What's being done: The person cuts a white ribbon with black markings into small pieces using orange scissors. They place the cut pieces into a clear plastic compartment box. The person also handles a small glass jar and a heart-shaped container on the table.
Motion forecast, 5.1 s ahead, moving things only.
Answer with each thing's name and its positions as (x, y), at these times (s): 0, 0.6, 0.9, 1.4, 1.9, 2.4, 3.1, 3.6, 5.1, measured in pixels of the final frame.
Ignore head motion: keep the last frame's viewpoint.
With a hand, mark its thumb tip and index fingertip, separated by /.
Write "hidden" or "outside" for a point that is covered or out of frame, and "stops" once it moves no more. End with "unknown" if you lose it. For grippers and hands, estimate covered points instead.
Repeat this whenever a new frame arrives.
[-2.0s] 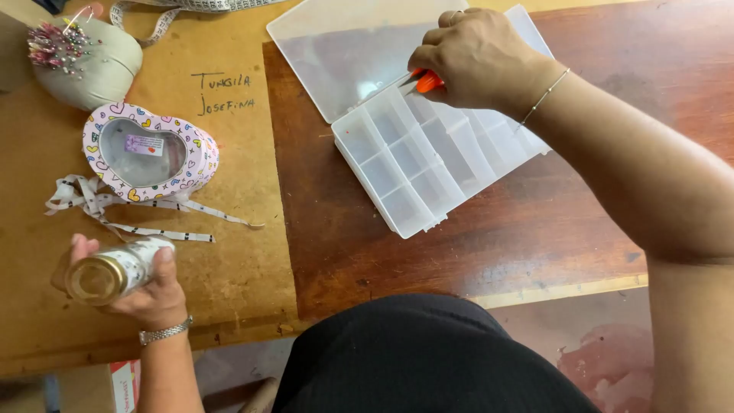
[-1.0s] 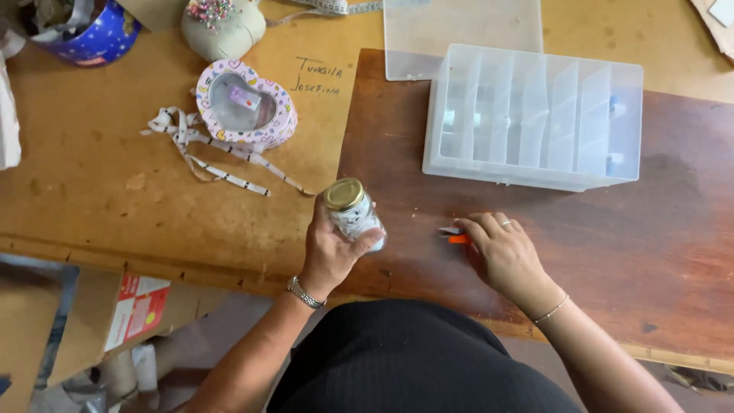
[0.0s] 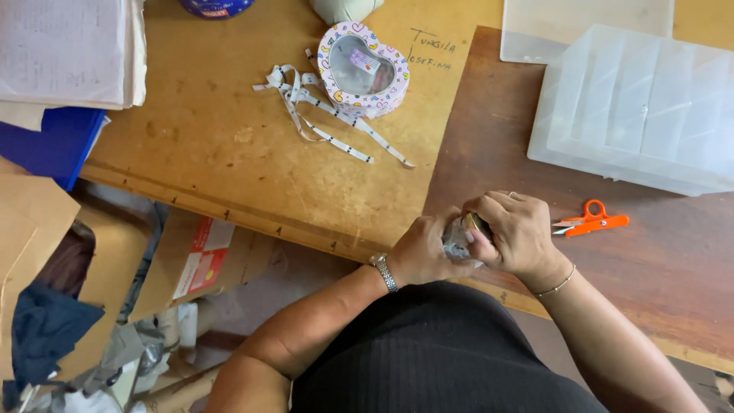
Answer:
small glass jar: (460, 239) (243, 114) (240, 101) (246, 98) stops
gold metal jar lid: (479, 226) (457, 113) stops
orange scissors: (592, 223) (592, 223) (592, 223) (592, 223) (592, 223) (543, 229) (510, 206) (498, 203) (490, 208)
white ribbon with black markings: (350, 120) (350, 120) (362, 130) (372, 136) (378, 191) (455, 197) (490, 174) (513, 183) (510, 181)
left hand: (477, 259)/(464, 229) (275, 122)/(233, 90) (271, 109)/(225, 83) (440, 218)/(455, 199) (389, 301)/(359, 276) (491, 167)/(491, 169) (487, 178)/(490, 184) (499, 180)/(501, 188) (493, 181)/(496, 188)
right hand: (466, 237)/(465, 216) (410, 173)/(426, 155) (408, 180)/(415, 177) (426, 229)/(439, 237) (585, 243)/(557, 209) (553, 226)/(560, 200) (537, 184)/(504, 173) (505, 202)/(493, 198) (500, 200)/(487, 200)

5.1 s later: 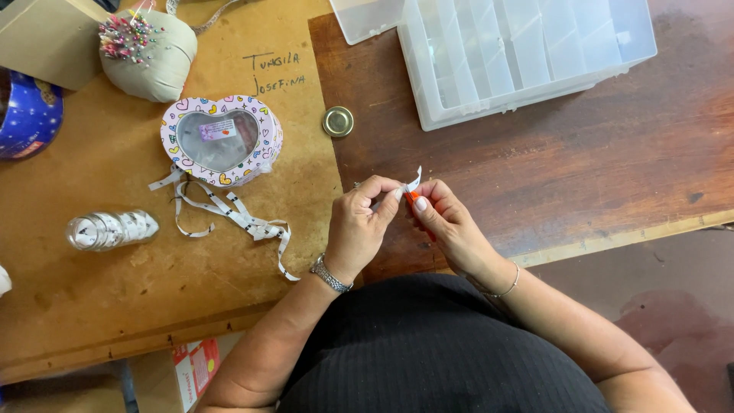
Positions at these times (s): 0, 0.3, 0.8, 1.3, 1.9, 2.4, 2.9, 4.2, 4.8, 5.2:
orange scissors: (414, 202) (416, 206) (416, 208) (442, 198) (432, 178) (442, 179) (427, 191) (496, 129) (504, 127) (508, 94)
white ribbon with black markings: (412, 184) (415, 184) (408, 181) (409, 183) (400, 186) (394, 207) (402, 209) (420, 167) (433, 161) (465, 112)
left hand: (397, 189)/(403, 194) (398, 191)/(405, 195) (397, 189)/(402, 193) (394, 189)/(399, 195) (392, 202)/(379, 190) (397, 218)/(399, 174) (401, 219)/(399, 166) (453, 132)/(441, 63) (450, 85)/(473, 58) (459, 129)/(460, 118)
right hand: (415, 198)/(406, 200) (415, 195)/(408, 201) (417, 193)/(408, 199) (426, 195)/(420, 181) (404, 192)/(405, 190) (426, 193)/(431, 157) (410, 205)/(410, 171) (473, 119)/(476, 117) (485, 114)/(483, 112) (478, 86)/(478, 94)

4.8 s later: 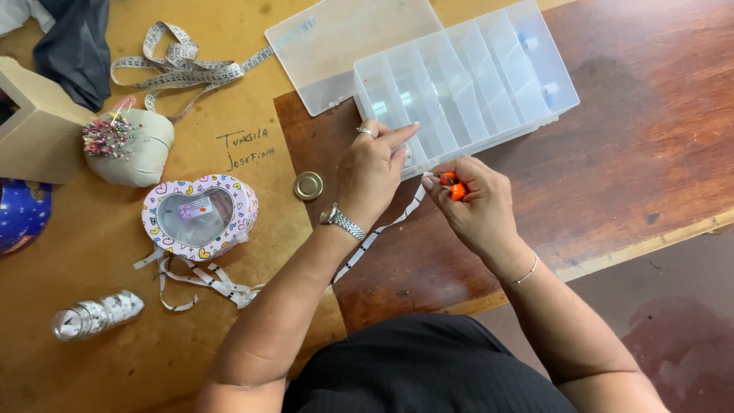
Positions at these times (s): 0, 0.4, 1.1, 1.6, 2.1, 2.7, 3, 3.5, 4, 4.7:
orange scissors: (452, 186) (445, 161) (442, 173) (429, 176) (448, 183) (446, 173) (458, 161) (449, 167) (430, 171) (440, 174)
white ribbon with black markings: (390, 224) (409, 182) (409, 192) (409, 192) (408, 206) (416, 199) (416, 186) (412, 192) (413, 190) (410, 207)
left hand: (400, 151)/(416, 128) (406, 197)/(404, 188) (421, 214)/(411, 148) (419, 212)/(404, 143) (418, 196)/(387, 133) (421, 195)/(389, 120) (419, 196)/(399, 176) (426, 208)/(416, 150) (425, 202)/(414, 145) (418, 194)/(381, 110)
right hand: (430, 178)/(428, 177) (416, 159)/(418, 165) (424, 183)/(435, 148) (414, 185)/(418, 156) (419, 180)/(418, 183) (415, 180)/(416, 168) (416, 172)/(427, 152) (429, 181)/(441, 146) (416, 179)/(421, 150) (417, 178)/(415, 180)

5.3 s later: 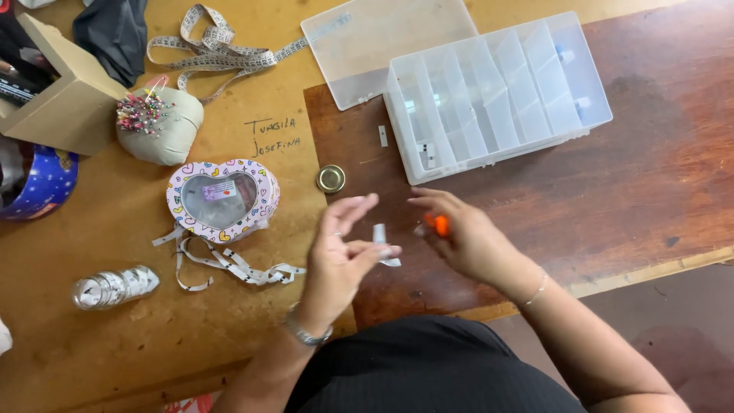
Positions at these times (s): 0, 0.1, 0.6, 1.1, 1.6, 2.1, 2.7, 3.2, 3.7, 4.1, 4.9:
orange scissors: (438, 224) (386, 226) (370, 211) (393, 225) (513, 141) outside (500, 143) (479, 148) (482, 142) (470, 124) (462, 145)
white ribbon with black markings: (384, 250) (348, 257) (327, 282) (338, 294) (431, 228) (656, 183) (468, 214) (462, 205) (459, 203) stops
small cut piece of white ribbon: (382, 135) (382, 135) (373, 178) hidden hidden hidden hidden hidden hidden hidden hidden
left hand: (385, 250)/(358, 199) (342, 247)/(305, 202) (305, 289)/(275, 255) (322, 298)/(289, 259) (438, 233)/(368, 172) (682, 135)/(657, 85) (463, 179)/(452, 120) (469, 173)/(456, 113) (457, 166)/(433, 102) (449, 176)/(429, 106) (455, 169)/(443, 121)
right hand: (417, 232)/(422, 222) (384, 233)/(382, 198) (363, 220)/(378, 186) (396, 230)/(399, 209) (475, 152)/(468, 149) (637, 99)/(666, 101) (482, 153)/(493, 115) (466, 155)/(469, 122) (458, 159)/(455, 145) (454, 134)/(446, 126) (453, 148)/(453, 126)

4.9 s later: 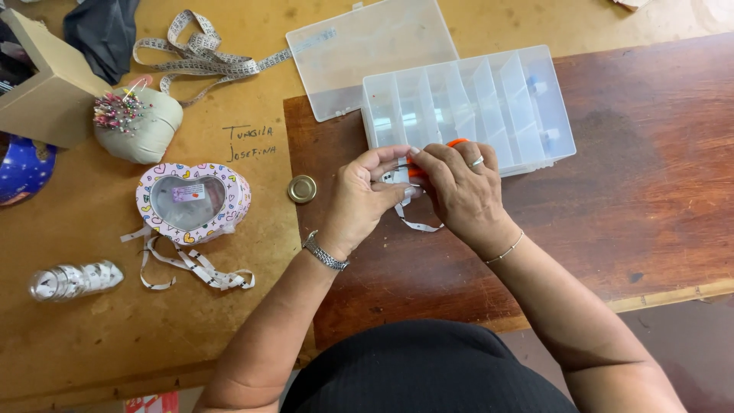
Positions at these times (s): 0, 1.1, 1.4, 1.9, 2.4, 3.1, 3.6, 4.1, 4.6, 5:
orange scissors: (421, 170) (434, 131) (442, 159) (424, 166) (437, 161) (441, 134) (429, 163) (443, 161) stops
white ribbon with black markings: (413, 223) (424, 219) (424, 218) (415, 214) (414, 217) (414, 205) (415, 198) (410, 202) (416, 199) (415, 193)
left hand: (415, 192)/(406, 144) (420, 196)/(417, 142) (414, 193)/(407, 141) (412, 192)/(403, 139) (414, 194)/(396, 127) (419, 196)/(415, 159) (421, 193)/(411, 142) (417, 193)/(397, 128) (419, 197)/(392, 128) (416, 196)/(393, 158)
right hand: (412, 172)/(413, 150) (419, 153)/(426, 105) (428, 167)/(432, 141) (413, 168)/(416, 153) (415, 171)/(426, 149) (419, 148)/(430, 111) (417, 168)/(420, 144) (412, 169)/(424, 151) (424, 156)/(418, 158) (412, 159)/(413, 163)

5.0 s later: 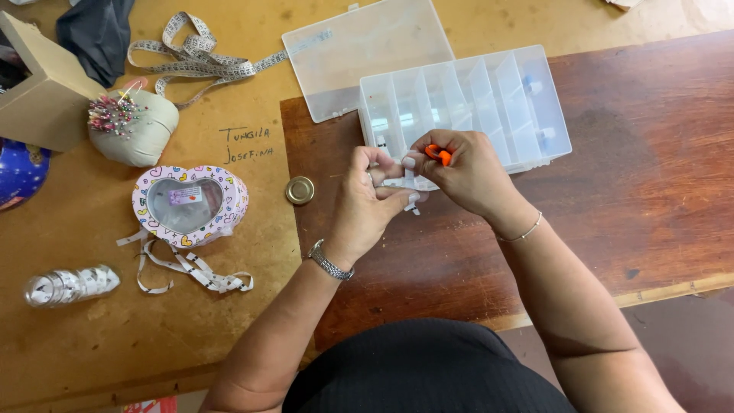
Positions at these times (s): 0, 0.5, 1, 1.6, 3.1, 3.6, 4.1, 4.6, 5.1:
orange scissors: (439, 155) (443, 157) (420, 169) (434, 172) (442, 152) (436, 154) (437, 162) (437, 162) (442, 158)
left hand: (412, 196)/(389, 159) (415, 191)/(405, 147) (419, 193)/(406, 148) (414, 192)/(383, 123) (414, 194)/(383, 125) (417, 200)/(391, 140) (418, 194)/(412, 148) (416, 193)/(408, 142) (416, 193)/(394, 127)
right hand: (408, 159)/(409, 164) (428, 164)/(431, 136) (411, 170)/(410, 150) (407, 176)/(408, 180) (410, 165)/(432, 135) (412, 157)/(411, 161) (425, 168)/(428, 142) (427, 165)/(425, 144) (413, 167)/(432, 138)

